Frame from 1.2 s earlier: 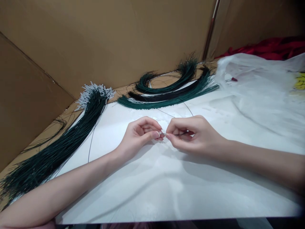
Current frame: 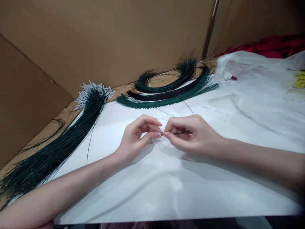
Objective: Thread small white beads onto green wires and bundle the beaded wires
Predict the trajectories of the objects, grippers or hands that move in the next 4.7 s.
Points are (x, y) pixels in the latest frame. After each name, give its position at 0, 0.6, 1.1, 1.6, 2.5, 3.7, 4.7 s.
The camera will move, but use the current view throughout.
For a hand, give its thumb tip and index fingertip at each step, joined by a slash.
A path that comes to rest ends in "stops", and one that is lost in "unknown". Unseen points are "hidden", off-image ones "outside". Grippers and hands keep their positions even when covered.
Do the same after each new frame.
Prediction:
small white bead: (160, 134) (160, 133) (160, 133) (160, 133) (161, 134) (163, 134) (171, 132)

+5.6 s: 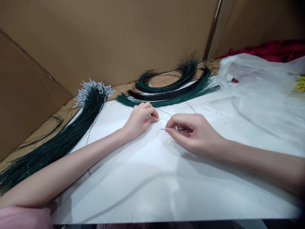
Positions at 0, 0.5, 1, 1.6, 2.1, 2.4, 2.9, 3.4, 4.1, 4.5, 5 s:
small white bead: (158, 120) (156, 130) (157, 131) (156, 134) (157, 134) stops
left hand: (157, 118)/(157, 120) (157, 132)/(155, 127) (157, 130)/(158, 130) (159, 136)/(157, 129) (159, 137)/(157, 129) (159, 136)/(157, 129) (160, 137)/(157, 129) (159, 137)/(156, 128) (160, 135)/(158, 132) (160, 139)/(158, 130) (161, 140)/(158, 130)
right hand: (171, 131)/(170, 136) (170, 133)/(169, 137) (169, 134)/(169, 139) (169, 135)/(169, 140) (168, 134)/(168, 140) (169, 134)/(169, 140) stops

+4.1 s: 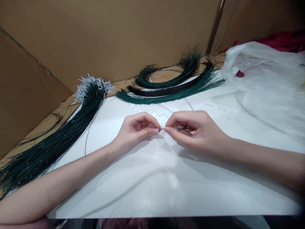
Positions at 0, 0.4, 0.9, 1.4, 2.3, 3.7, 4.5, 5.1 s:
small white bead: (158, 130) (159, 131) (159, 132) (159, 131) (162, 132) (161, 129) (161, 132) (170, 131)
left hand: (160, 131)/(158, 128) (160, 135)/(158, 126) (161, 136)/(159, 126) (160, 137)/(159, 127) (162, 137)/(162, 129) (162, 133)/(161, 121) (162, 135)/(163, 124) (162, 136)/(163, 124)
right hand: (169, 130)/(170, 137) (170, 132)/(170, 138) (171, 133)/(170, 138) (171, 133)/(170, 139) (171, 134)/(169, 139) (170, 130)/(169, 136) (170, 134)/(169, 137) (175, 135)/(168, 136)

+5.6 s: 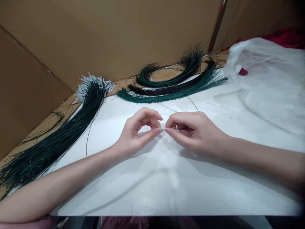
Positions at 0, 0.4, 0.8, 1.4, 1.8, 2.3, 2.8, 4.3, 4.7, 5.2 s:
small white bead: hidden hidden (156, 113) (159, 125) (158, 128) (159, 131) (159, 131) (160, 132) (161, 131) (165, 129)
left hand: (162, 132)/(162, 120) (159, 124)/(158, 116) (156, 114)/(157, 113) (158, 121)/(159, 122) (162, 129)/(157, 121) (161, 132)/(158, 122) (162, 132)/(159, 122) (162, 133)/(160, 123) (162, 133)/(161, 124) (164, 134)/(164, 127)

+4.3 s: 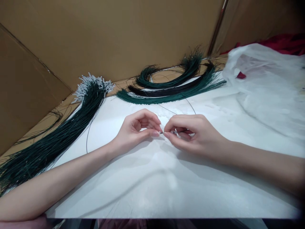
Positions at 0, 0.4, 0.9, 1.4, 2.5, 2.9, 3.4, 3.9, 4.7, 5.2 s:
small white bead: (159, 133) (160, 133) (164, 130) (172, 132) hidden hidden hidden hidden hidden hidden
small white bead: hidden hidden hidden hidden (160, 116) (160, 126) (159, 128) stops
left hand: (161, 134)/(160, 124) (162, 134)/(160, 125) (164, 135)/(164, 128) (163, 134)/(165, 128) (158, 113)/(159, 116) (161, 126)/(158, 122) (161, 129)/(159, 124) (161, 131)/(160, 128) (161, 136)/(161, 125) (163, 132)/(162, 129)

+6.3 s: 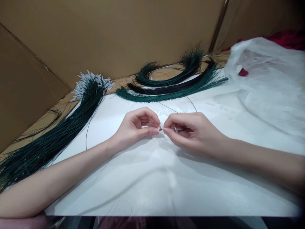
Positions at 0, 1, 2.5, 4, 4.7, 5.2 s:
left hand: (161, 134)/(158, 124) (160, 135)/(159, 123) (163, 136)/(164, 126) (167, 136)/(166, 124) (164, 133)/(166, 123) (162, 134)/(165, 124)

